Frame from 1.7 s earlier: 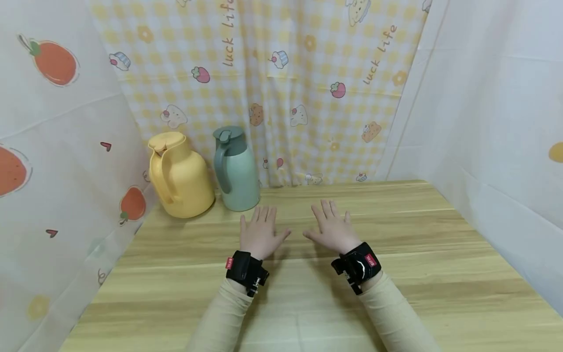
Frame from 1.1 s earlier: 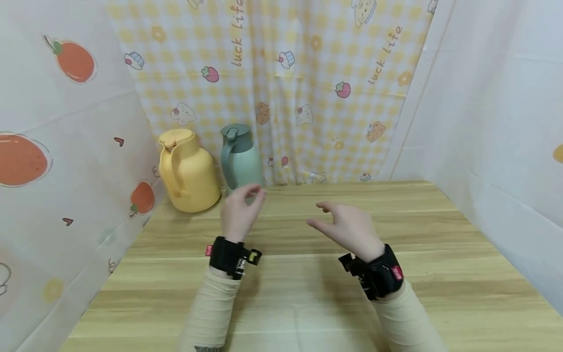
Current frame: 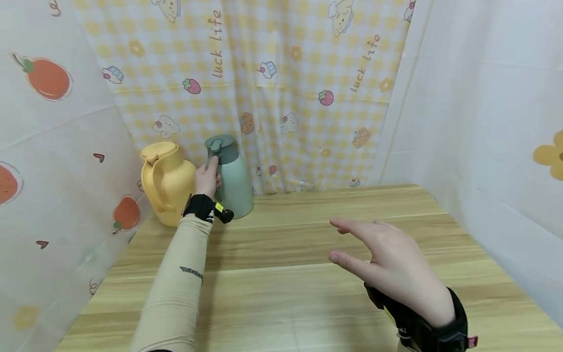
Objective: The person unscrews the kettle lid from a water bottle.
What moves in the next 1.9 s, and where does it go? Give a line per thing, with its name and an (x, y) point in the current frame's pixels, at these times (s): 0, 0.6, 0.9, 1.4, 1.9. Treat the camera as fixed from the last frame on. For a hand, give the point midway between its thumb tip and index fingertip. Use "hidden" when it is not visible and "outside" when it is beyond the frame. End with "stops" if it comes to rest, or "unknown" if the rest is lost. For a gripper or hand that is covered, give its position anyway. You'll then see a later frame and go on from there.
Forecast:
left hand: (210, 166) (213, 172) (214, 173) (212, 177) (211, 178)
right hand: (327, 240) (318, 251) (299, 246) (264, 192) (252, 172)

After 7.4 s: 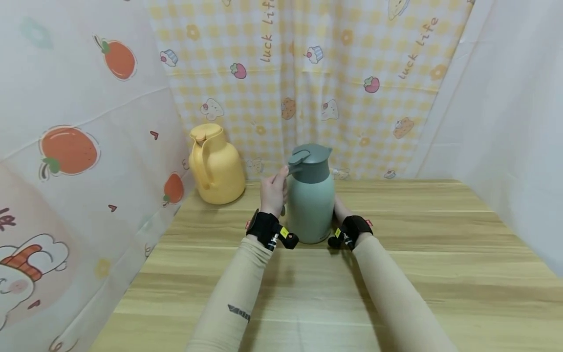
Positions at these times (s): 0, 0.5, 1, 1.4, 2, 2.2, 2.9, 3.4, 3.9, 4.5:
green thermos kettle: (311, 199) (318, 205) (326, 211) (329, 214) (332, 217) (331, 217) (332, 215) (338, 213) (341, 214) (344, 216)
gray-green kettle lid: (310, 154) (319, 158) (328, 162) (331, 164) (334, 166) (334, 166) (334, 166) (338, 164) (343, 165) (347, 167)
left hand: (280, 180) (287, 184) (294, 189) (298, 192) (299, 195) (298, 195) (300, 195) (329, 208) (349, 218) (352, 217)

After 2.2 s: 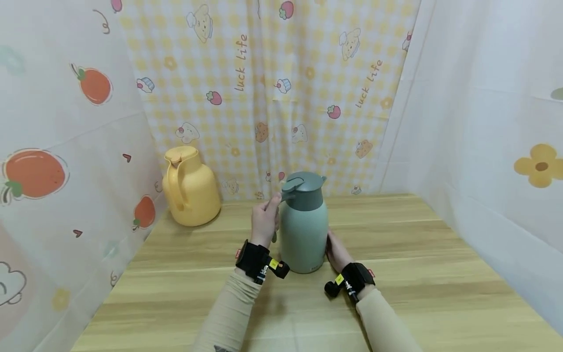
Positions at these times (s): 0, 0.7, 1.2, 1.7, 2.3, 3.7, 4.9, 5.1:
left hand: (272, 207) (274, 207) (300, 217) (318, 226) (320, 224) (291, 214) stops
right hand: (319, 223) (320, 225) (325, 223) (323, 218) (328, 203) (288, 186) (287, 179) (287, 178)

